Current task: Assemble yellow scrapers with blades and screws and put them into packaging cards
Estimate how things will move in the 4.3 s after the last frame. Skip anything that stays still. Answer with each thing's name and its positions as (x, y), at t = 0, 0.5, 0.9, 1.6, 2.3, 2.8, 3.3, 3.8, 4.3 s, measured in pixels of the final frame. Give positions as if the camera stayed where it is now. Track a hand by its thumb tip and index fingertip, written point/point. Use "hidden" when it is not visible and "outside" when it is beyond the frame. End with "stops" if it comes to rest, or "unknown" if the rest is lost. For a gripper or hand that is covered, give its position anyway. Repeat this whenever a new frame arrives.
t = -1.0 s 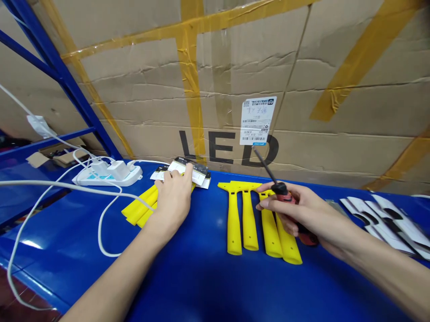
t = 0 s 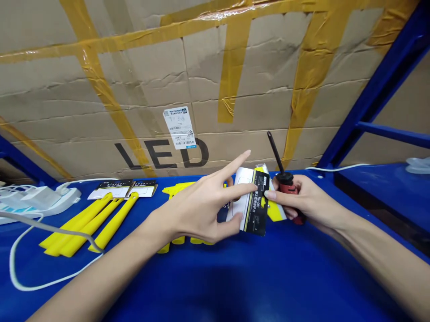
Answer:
red and black screwdriver: (286, 182) (307, 175) (346, 165) (358, 159) (290, 182) (295, 174) (303, 170) (293, 156) (286, 185)
yellow scraper handle: (225, 192) (250, 188) (276, 179) (300, 151) (229, 209) (194, 210) (202, 217) (203, 219) (198, 216)
black and white packaging card: (249, 201) (259, 196) (232, 188) (287, 191) (279, 187) (271, 194) (272, 193) (298, 196) (296, 197)
yellow blade clamp plate: (272, 197) (286, 187) (316, 175) (325, 159) (270, 196) (225, 176) (236, 186) (237, 188) (231, 185)
steel scraper blade: hidden (295, 185) (325, 171) (336, 160) (276, 191) (228, 171) (239, 181) (239, 183) (234, 181)
left hand: (242, 215)/(258, 193) (245, 221)/(262, 175) (229, 213)/(229, 175) (300, 217)/(281, 185) (266, 212)/(254, 214) (229, 187)/(228, 181) (239, 198)/(235, 196) (241, 199)/(234, 198) (234, 193)/(231, 201)
right hand: (261, 196)/(281, 203) (280, 183)/(298, 193) (312, 174)/(326, 180) (322, 155)/(334, 167) (262, 196)/(275, 201) (273, 180)/(298, 185) (282, 180)/(286, 176) (288, 174)/(285, 167) (281, 204)/(291, 191)

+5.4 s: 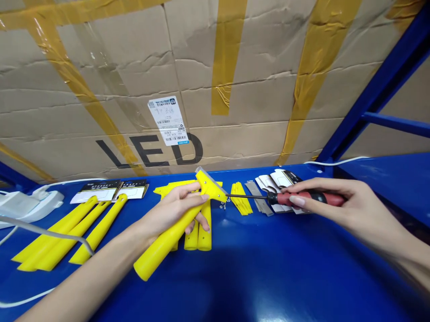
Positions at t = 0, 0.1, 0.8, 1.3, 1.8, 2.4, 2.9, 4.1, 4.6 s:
red and black screwdriver: (286, 199) (284, 198) (273, 205) (281, 195) (275, 194) (276, 193) (280, 191) (281, 195) (279, 195)
yellow scraper handle: (176, 231) (177, 231) (180, 240) (191, 244) (194, 244) (195, 245) (194, 247) (193, 247) (193, 243)
left hand: (218, 195)/(211, 197) (219, 196)/(211, 197) (221, 200)/(218, 197) (218, 195)/(201, 185) (219, 197)/(204, 184) (220, 200)/(206, 186) (222, 200)/(207, 182) (227, 202)/(220, 185) (220, 199)/(207, 183)
right hand: (290, 196)/(285, 190) (289, 196)/(284, 192) (290, 182)/(282, 189) (300, 186)/(294, 180) (307, 178)/(300, 167) (299, 177)/(296, 180) (303, 179)/(298, 177) (301, 188)/(299, 173) (297, 191)/(297, 175)

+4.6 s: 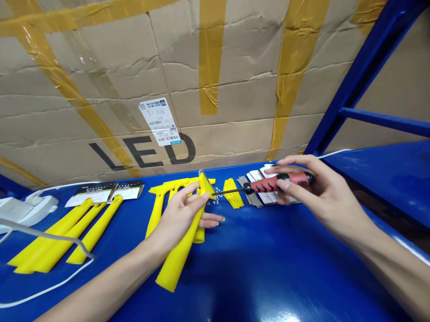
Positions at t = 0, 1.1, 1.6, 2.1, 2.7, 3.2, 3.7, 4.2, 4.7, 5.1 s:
left hand: (210, 193)/(199, 180) (212, 194)/(204, 183) (214, 195)/(201, 189) (213, 193)/(200, 186) (217, 196)/(205, 188) (219, 196)/(205, 183) (217, 195)/(203, 184) (215, 196)/(204, 184) (211, 194)/(200, 183) (210, 192)/(200, 180)
right hand: (276, 180)/(278, 167) (284, 175)/(286, 168) (287, 166)/(278, 172) (285, 174)/(284, 157) (292, 174)/(290, 159) (290, 174)/(288, 156) (285, 177)/(282, 159) (286, 177)/(282, 163) (273, 186)/(278, 161) (276, 181)/(278, 170)

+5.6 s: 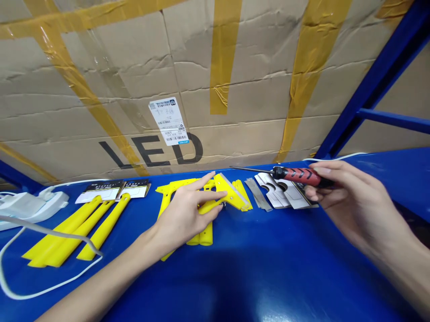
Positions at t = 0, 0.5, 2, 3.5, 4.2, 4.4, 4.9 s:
red and black screwdriver: (286, 174) (285, 180) (252, 181) (273, 174) stops
yellow scraper handle: (191, 219) (191, 219) (191, 215) (171, 213) (186, 214) stops
yellow blade clamp plate: (230, 192) (226, 189) (231, 193) (250, 183) stops
steel scraper blade: (234, 190) (232, 187) (240, 196) (259, 186) (256, 187) (255, 188) (258, 191)
left hand: (219, 204)/(227, 195) (217, 201)/(224, 194) (220, 207)/(224, 203) (187, 187)/(185, 177) unknown
right hand: (314, 170)/(315, 169) (303, 175)/(303, 177) (228, 195)/(243, 197) (246, 180)/(257, 187) (244, 182)/(257, 190) stops

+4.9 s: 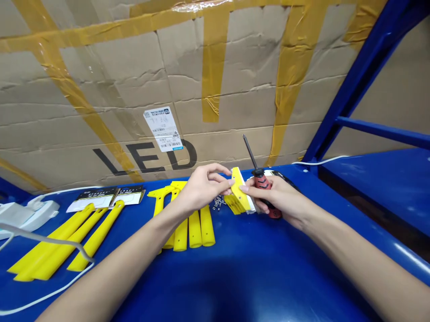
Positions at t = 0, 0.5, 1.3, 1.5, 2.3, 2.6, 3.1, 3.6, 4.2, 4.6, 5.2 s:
red and black screwdriver: (261, 180) (262, 179) (248, 186) (248, 183) (239, 185) (190, 199) (163, 198) (214, 172) (267, 180) (295, 170) (343, 149)
yellow scraper with blade: (99, 233) (99, 233) (99, 233) (99, 233) (99, 233) (99, 233) (100, 234) (138, 213) (208, 211) (240, 191) (278, 150)
black and white packaging card: (128, 197) (128, 197) (128, 197) (128, 197) (128, 197) (128, 197) (128, 195) (170, 180) (241, 204) (224, 202) (256, 180)
yellow blade clamp plate: (240, 189) (236, 196) (237, 199) (237, 199) (237, 199) hidden hidden hidden hidden hidden hidden
left hand: (235, 182)/(232, 177) (233, 190)/(232, 186) (216, 219)/(208, 210) (218, 222)/(209, 212) (219, 225)/(214, 212) (154, 209)/(157, 212) (112, 215)/(123, 203) (152, 200)/(157, 199) (227, 238)/(241, 199) (217, 225)/(223, 186) (263, 202)/(244, 178)
right hand: (236, 188)/(245, 192) (253, 191)/(261, 192) (244, 196)/(246, 185) (245, 191)/(247, 182) (233, 192)/(236, 186) (182, 194)/(190, 201) (152, 201)/(169, 208) (196, 169)/(198, 178) (240, 200)/(259, 200) (266, 188)/(279, 186) (304, 156)/(316, 160)

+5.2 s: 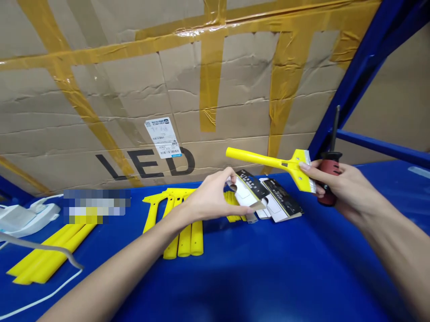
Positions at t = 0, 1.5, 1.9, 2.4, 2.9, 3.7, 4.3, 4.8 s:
red and black screwdriver: (330, 163) (259, 198) (255, 204) (254, 201) (257, 200) (257, 198) (258, 196) (256, 200)
yellow scraper with blade: (270, 162) (175, 229) (174, 233) (176, 239) (183, 243) (186, 244) (186, 245) (183, 246)
black and white packaging card: (250, 190) (273, 196) stops
left hand: (255, 212)/(238, 187) (199, 209)/(199, 193) (199, 213)/(198, 194) (203, 210)/(195, 189) (212, 216)/(203, 191) (214, 217)/(203, 193) (212, 217)/(196, 193) (210, 217)/(194, 193)
right hand: (294, 168)/(307, 172) (268, 199)/(263, 191) (262, 203)/(258, 199) (263, 193)/(265, 188) (272, 191)/(273, 179) (274, 192)/(274, 178) (273, 189)/(274, 179) (272, 193)/(272, 182)

